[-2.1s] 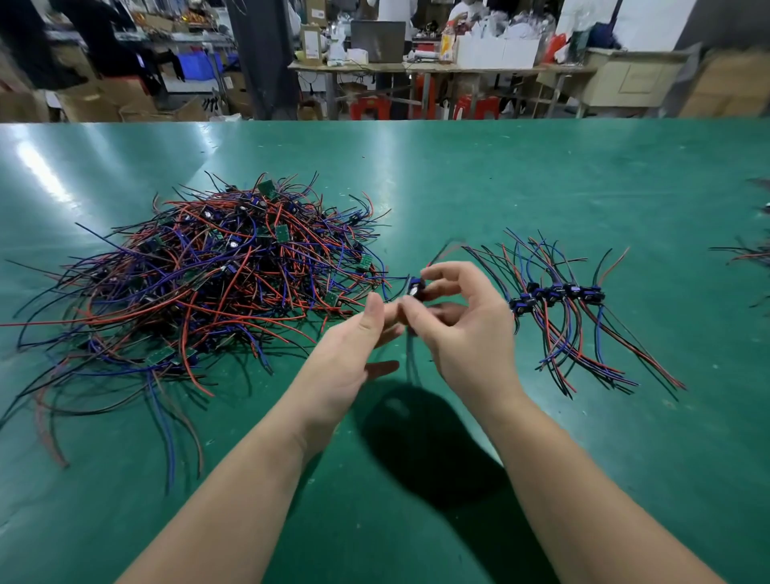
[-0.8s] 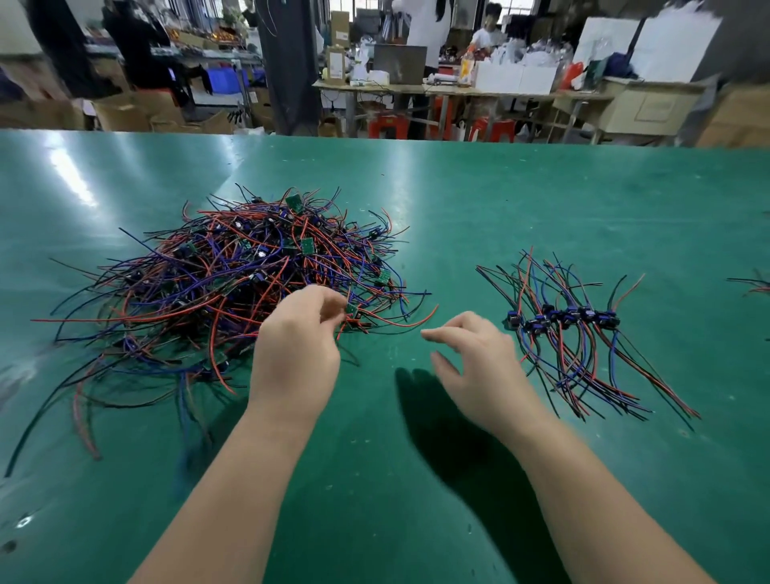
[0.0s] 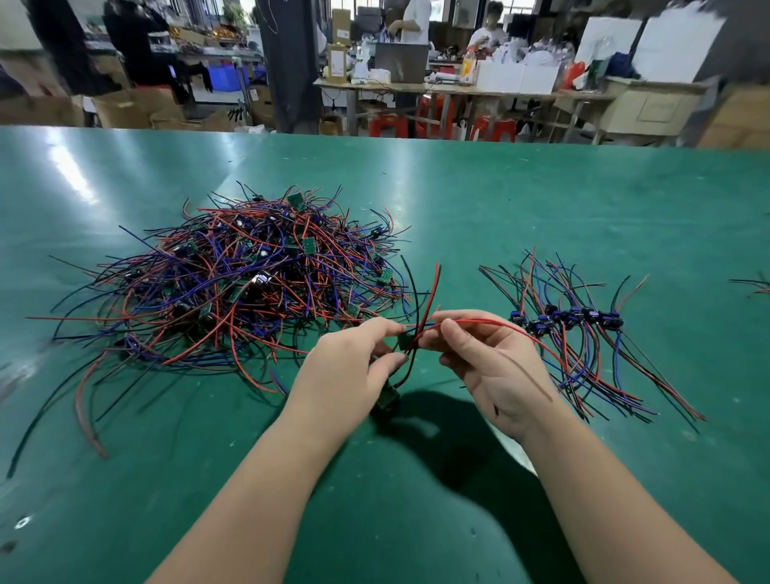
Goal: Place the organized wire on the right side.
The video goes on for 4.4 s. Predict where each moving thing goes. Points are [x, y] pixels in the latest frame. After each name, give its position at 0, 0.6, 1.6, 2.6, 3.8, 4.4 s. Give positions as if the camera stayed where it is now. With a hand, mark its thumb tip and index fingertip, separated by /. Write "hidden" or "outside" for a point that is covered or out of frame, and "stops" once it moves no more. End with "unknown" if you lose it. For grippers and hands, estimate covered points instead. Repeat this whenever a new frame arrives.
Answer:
small circuit board with colored wires: [405, 342] [295, 262] [481, 292] [478, 302] [447, 361] [446, 355]
small circuit board with colored wires: [386, 397] [368, 377] stops
left hand: [402, 351]/[406, 325] [273, 271]/[281, 263] [402, 316]/[392, 289] [412, 316]/[404, 360] [449, 362]/[449, 369] [440, 353]/[445, 355]
right hand: [443, 326]/[432, 322] [444, 331]/[432, 335] [509, 287]/[498, 281] [508, 291]/[496, 286] [446, 345]/[434, 331] [450, 337]/[449, 338]

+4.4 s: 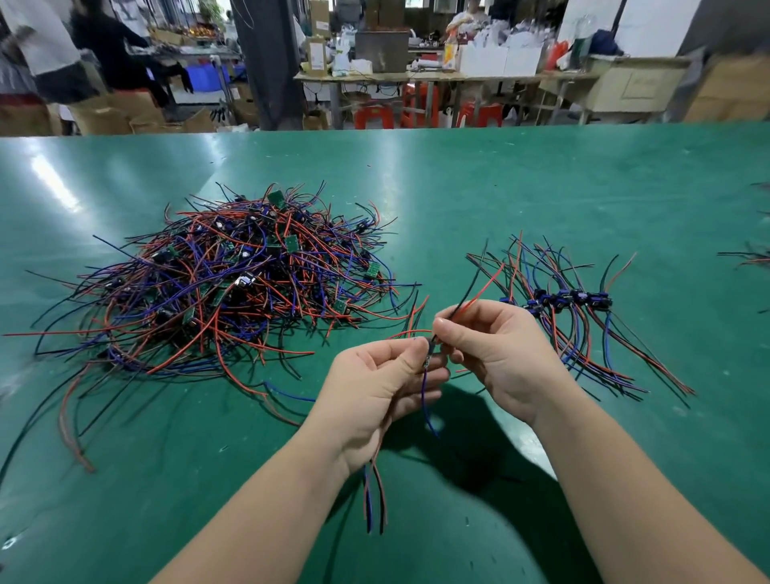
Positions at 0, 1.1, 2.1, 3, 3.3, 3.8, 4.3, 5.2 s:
small circuit board with colored wires: [433, 346] [397, 311] [458, 329] [438, 368] [449, 384] [444, 371] [466, 406] [433, 315]
left hand: [425, 344]/[432, 346] [391, 315]/[402, 307] [412, 308]/[433, 306] [453, 379]/[445, 391] [463, 397]/[441, 412] [455, 382]/[449, 385] [477, 420]/[465, 419] [445, 372]/[437, 316]
right hand: [435, 327]/[435, 328] [466, 328]/[448, 332] [462, 310]/[446, 295] [435, 353]/[419, 354] [441, 380]/[428, 380] [440, 356]/[447, 352] [536, 266]/[522, 269] [433, 320]/[429, 303]

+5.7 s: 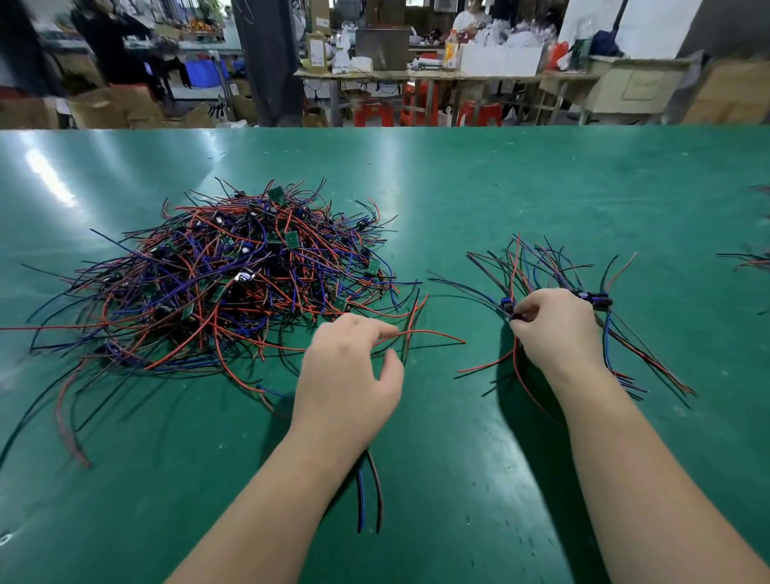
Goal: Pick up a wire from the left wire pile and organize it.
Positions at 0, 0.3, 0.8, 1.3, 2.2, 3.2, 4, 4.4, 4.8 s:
small circuit board with colored wires: hidden hidden [407, 323] [423, 334] [448, 386] [429, 324] [440, 370] [466, 411] [436, 366]
left hand: [391, 350]/[395, 328] [426, 378]/[380, 339] [411, 330]/[405, 339] [421, 361]/[425, 336] [454, 394]/[446, 393] [441, 343]/[406, 339] [442, 371]/[436, 368] [472, 410]/[465, 407] [445, 365]/[435, 360]
right hand: [519, 319]/[512, 311] [517, 306]/[514, 292] [466, 328]/[455, 338] [430, 320]/[422, 324] [493, 298]/[489, 293] [446, 312]/[436, 305] [442, 315]/[436, 310] [498, 288]/[500, 280] [498, 289]/[515, 273]

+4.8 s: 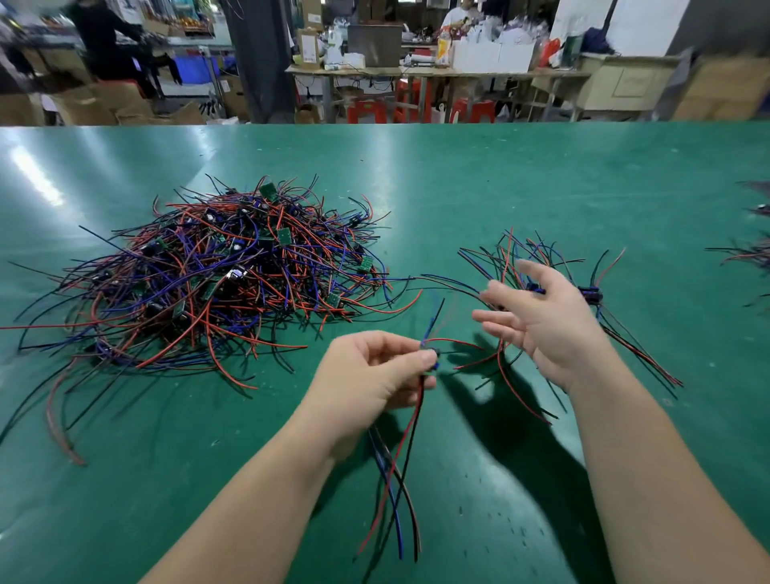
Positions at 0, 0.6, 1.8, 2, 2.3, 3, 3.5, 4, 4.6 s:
small circuit board with colored wires: [428, 359] [555, 257] [527, 290] [527, 290] [527, 290] [527, 290] [527, 290] [527, 290] hidden
small circuit board with colored wires: hidden hidden [421, 331] [411, 344] [427, 340] [435, 397] [428, 357] [402, 303] [498, 306]
left hand: [437, 358]/[427, 354] [386, 350]/[378, 326] [425, 346]/[411, 335] [431, 355]/[406, 337] [434, 354]/[414, 340] [443, 385]/[443, 388] [426, 346]/[432, 352] [392, 306]/[399, 308] [436, 343]/[437, 328]
right hand: [490, 283]/[507, 267] [557, 262]/[554, 243] [423, 316]/[407, 315] [417, 327]/[405, 323] [423, 320]/[435, 323] [487, 283]/[504, 285] [525, 272]/[498, 284] [429, 302]/[423, 302] [482, 283]/[471, 279]

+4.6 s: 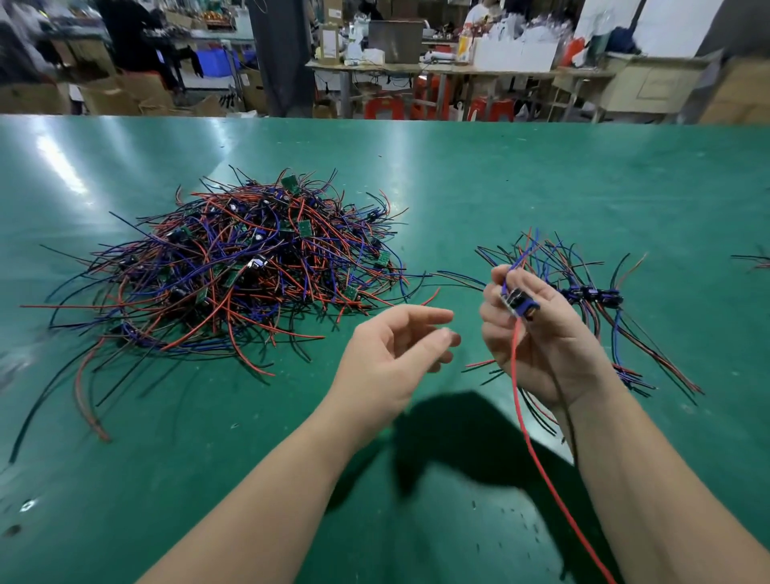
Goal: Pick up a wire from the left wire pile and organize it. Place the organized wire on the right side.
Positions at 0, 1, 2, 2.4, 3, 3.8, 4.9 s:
small circuit board with colored wires: [521, 303] [437, 358] [554, 316] [548, 313] stops
small circuit board with colored wires: hidden hidden hidden hidden [265, 316] [449, 303] [441, 326]
left hand: [454, 338]/[456, 324] [456, 361]/[440, 358] [404, 341]/[421, 331] [328, 334]/[311, 294] [305, 315]/[305, 329] [392, 300]/[402, 281] [447, 338]/[484, 363]
right hand: [506, 280]/[494, 275] [530, 271]/[548, 255] [548, 310]/[557, 313] [566, 325]/[542, 310] [533, 300]/[520, 286] [512, 258]/[485, 280] [456, 301]/[429, 314]

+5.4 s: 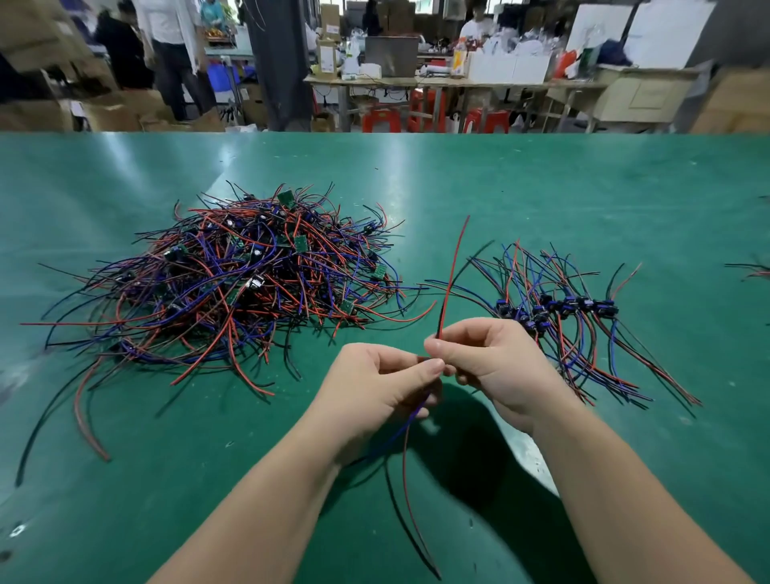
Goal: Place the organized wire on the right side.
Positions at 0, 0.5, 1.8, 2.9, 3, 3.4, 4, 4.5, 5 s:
small circuit board with colored wires: [436, 365] [449, 417] [516, 306] [464, 415] [460, 421] [415, 349] [549, 260] [579, 298] [565, 302]
left hand: [446, 367]/[448, 380] [464, 404]/[460, 415] [444, 335]/[419, 278] [475, 427]/[459, 432] [470, 430]/[457, 436] [432, 351]/[420, 357] [415, 349]/[436, 334] [382, 343]/[402, 337] [381, 344]/[399, 336]
right hand: [421, 348]/[431, 352] [510, 294]/[518, 299] [503, 289]/[489, 288] [507, 304]/[512, 298] [511, 298]/[514, 304] [500, 297]/[506, 290] [544, 264]/[544, 241] [576, 299]/[571, 291] [566, 285]/[569, 277]

